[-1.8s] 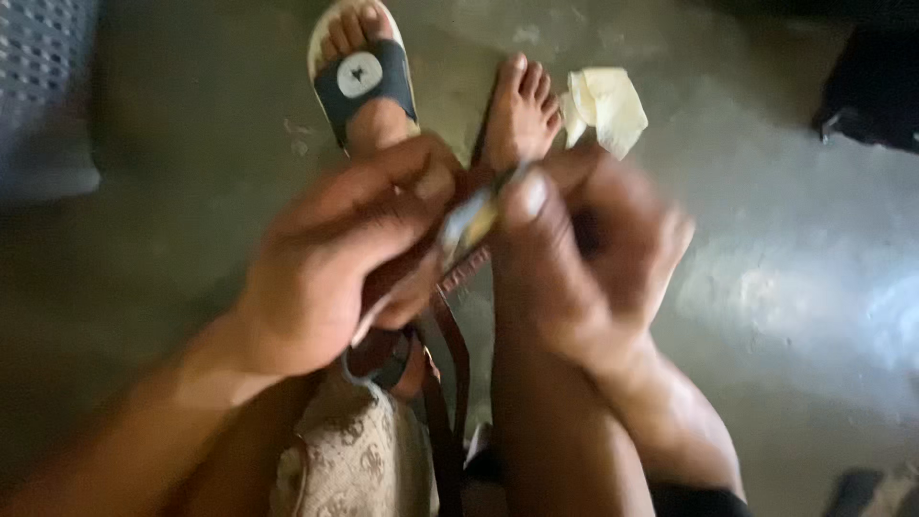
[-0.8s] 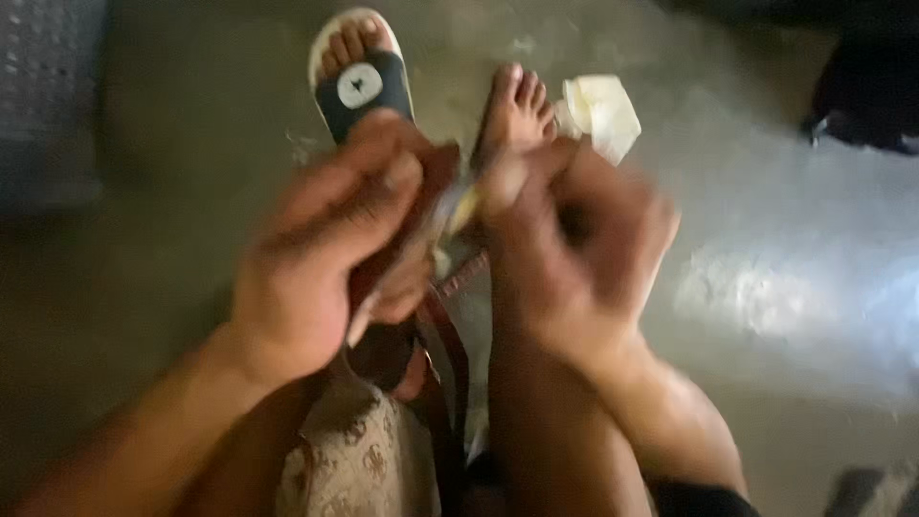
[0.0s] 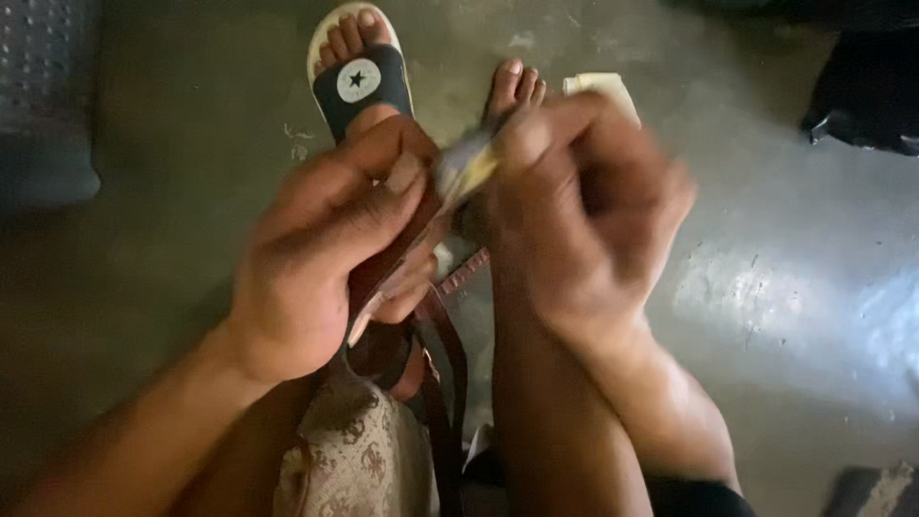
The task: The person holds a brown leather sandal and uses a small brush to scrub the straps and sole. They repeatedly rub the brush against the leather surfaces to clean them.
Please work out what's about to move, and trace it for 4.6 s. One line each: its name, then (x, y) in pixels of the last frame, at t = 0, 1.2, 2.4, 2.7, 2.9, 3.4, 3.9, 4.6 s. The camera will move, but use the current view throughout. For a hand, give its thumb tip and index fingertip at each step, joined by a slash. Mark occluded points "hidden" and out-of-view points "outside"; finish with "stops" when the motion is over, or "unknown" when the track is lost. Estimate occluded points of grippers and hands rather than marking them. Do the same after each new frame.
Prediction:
left hand: (417, 170)/(412, 224) (400, 176)/(435, 198) (426, 200)/(445, 250) (416, 182)/(401, 234) (426, 189)/(469, 226) (436, 196)/(431, 259) (437, 203)/(430, 263) (430, 205)/(435, 258)
right hand: (524, 125)/(516, 168) (478, 171)/(504, 235) (602, 131)/(588, 184) (572, 136)/(566, 181) (556, 185)/(551, 209) (530, 138)/(532, 179) (475, 210)/(484, 228) (510, 148)/(523, 204)

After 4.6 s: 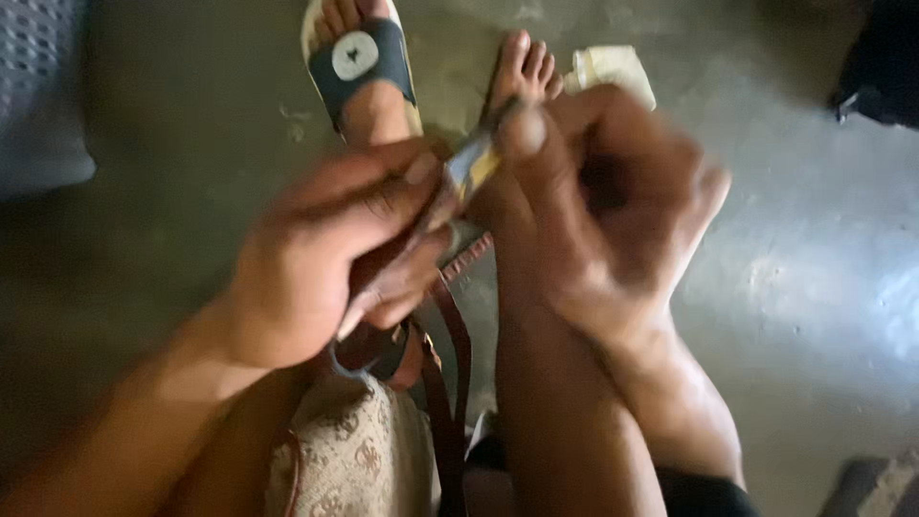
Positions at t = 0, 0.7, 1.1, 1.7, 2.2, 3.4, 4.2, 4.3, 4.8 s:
left hand: (430, 178)/(435, 238) (432, 179)/(439, 255) (440, 186)/(462, 253) (435, 182)/(414, 252) (434, 167)/(426, 248) (425, 164)/(413, 244) (430, 167)/(478, 197) (435, 179)/(476, 221) (445, 166)/(422, 245)
right hand: (519, 111)/(533, 178) (478, 222)/(545, 267) (490, 190)/(511, 233) (445, 250)/(474, 265) (516, 116)/(542, 177) (506, 111)/(531, 183) (499, 143)/(545, 209) (476, 202)/(507, 241) (477, 197)/(500, 218)

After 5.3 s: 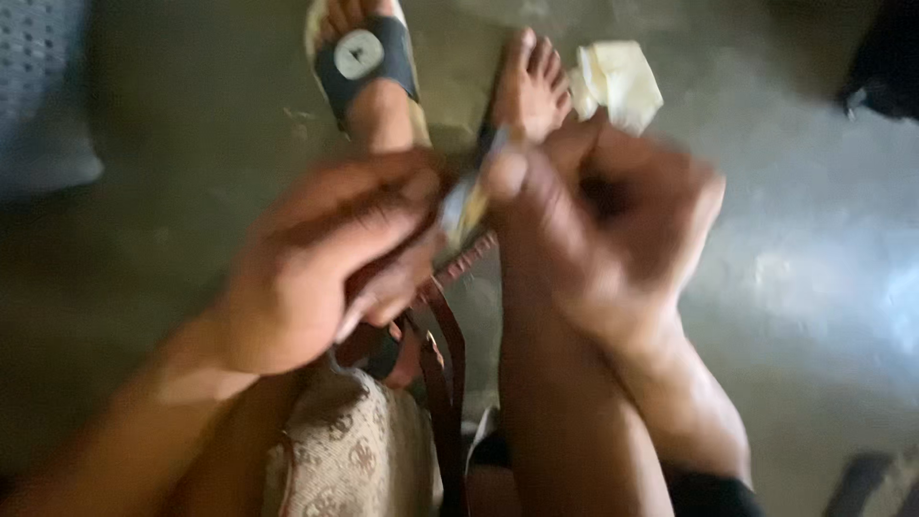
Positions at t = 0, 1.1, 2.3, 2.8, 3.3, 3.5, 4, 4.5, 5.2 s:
left hand: (428, 193)/(423, 262) (427, 197)/(457, 241) (440, 173)/(451, 240) (488, 251)/(528, 185) (476, 242)/(504, 169) (480, 242)/(508, 174) (458, 251)/(499, 197) (435, 237)/(475, 173) (448, 245)/(470, 199)
right hand: (494, 157)/(534, 211) (591, 163)/(590, 184) (428, 261)/(458, 244) (526, 226)/(529, 209) (546, 187)/(546, 199) (530, 232)/(528, 264) (522, 214)/(521, 242) (564, 135)/(560, 222) (537, 161)/(543, 242)

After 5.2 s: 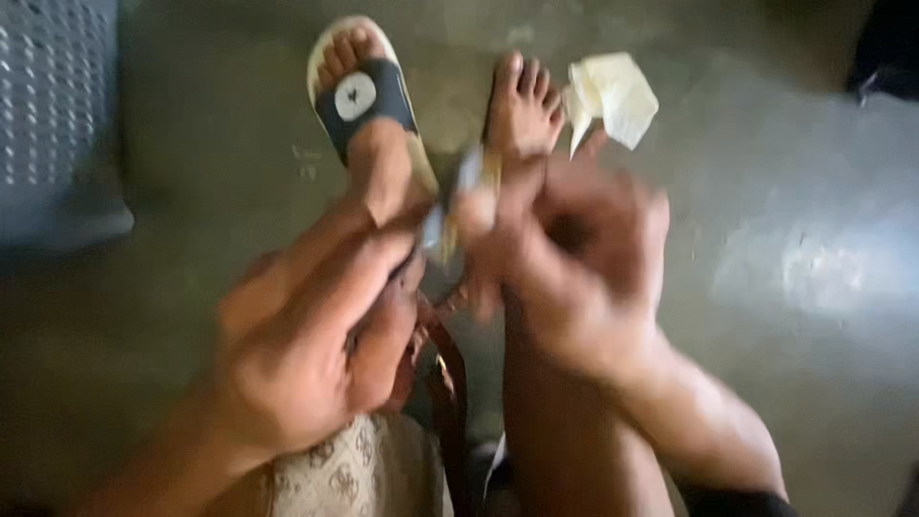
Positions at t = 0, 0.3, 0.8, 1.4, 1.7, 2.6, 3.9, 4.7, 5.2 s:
left hand: (395, 279)/(421, 233) (387, 268)/(417, 216) (392, 265)/(434, 219) (407, 281)/(424, 232) (445, 274)/(424, 228) (377, 285)/(399, 206) (444, 243)/(439, 207) (426, 225)/(426, 197) (450, 294)/(436, 187)
right hand: (466, 195)/(488, 269) (514, 123)/(468, 277) (575, 181)/(565, 224) (505, 205)/(517, 251) (487, 241)/(504, 289) (567, 178)/(568, 231) (514, 165)/(528, 239) (486, 177)/(509, 244) (453, 275)/(493, 322)

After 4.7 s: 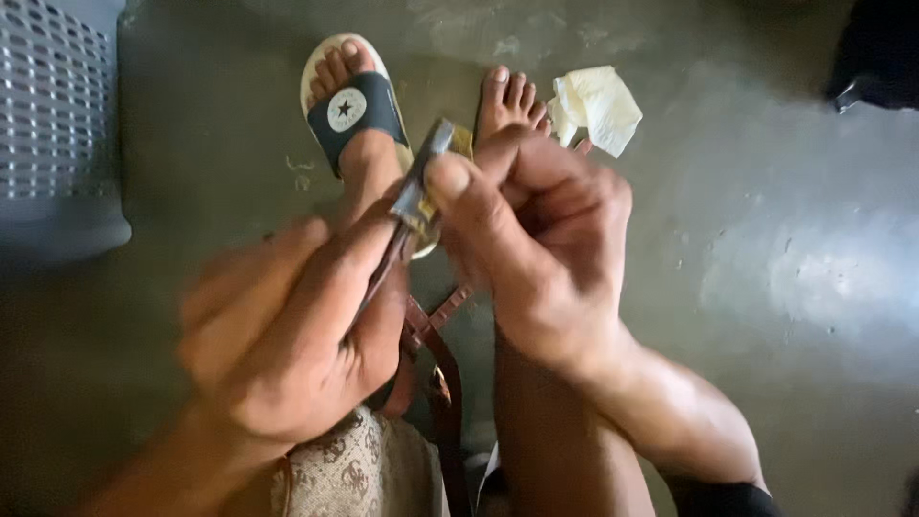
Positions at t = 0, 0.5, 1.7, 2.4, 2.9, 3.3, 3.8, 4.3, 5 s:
left hand: (391, 220)/(392, 193) (407, 284)/(400, 183) (408, 255)/(397, 194) (368, 255)/(365, 198) (413, 293)/(434, 193) (384, 272)/(442, 199) (376, 247)/(392, 178) (378, 221)/(373, 186) (374, 274)/(373, 195)
right hand: (444, 172)/(472, 237) (410, 266)/(454, 311) (417, 377)/(446, 316) (488, 210)/(518, 242) (499, 205)/(524, 270) (555, 138)/(555, 202) (530, 226)/(528, 243) (451, 187)/(457, 237) (467, 144)/(471, 213)

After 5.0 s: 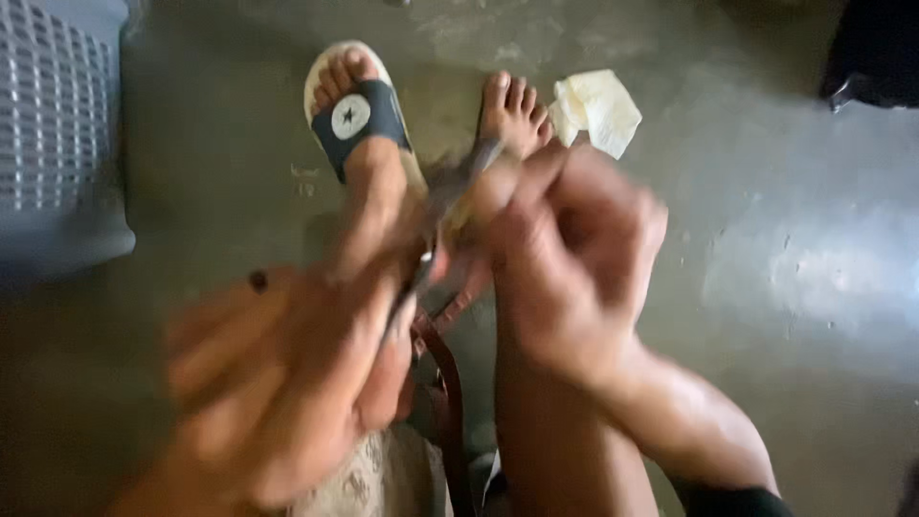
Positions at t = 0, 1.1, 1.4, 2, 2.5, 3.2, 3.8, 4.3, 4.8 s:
left hand: (395, 301)/(397, 227) (403, 256)/(401, 286) (384, 250)/(379, 289) (374, 233)/(374, 277) (363, 227)/(379, 272) (368, 239)/(364, 290) (359, 239)/(361, 294) (355, 248)/(369, 298) (339, 242)/(360, 295)
right hand: (485, 176)/(487, 239) (521, 245)/(511, 255) (423, 289)/(429, 301) (400, 289)/(412, 292) (418, 209)/(439, 250) (409, 289)/(403, 325) (419, 221)/(435, 258) (396, 294)/(398, 310) (413, 250)/(414, 270)

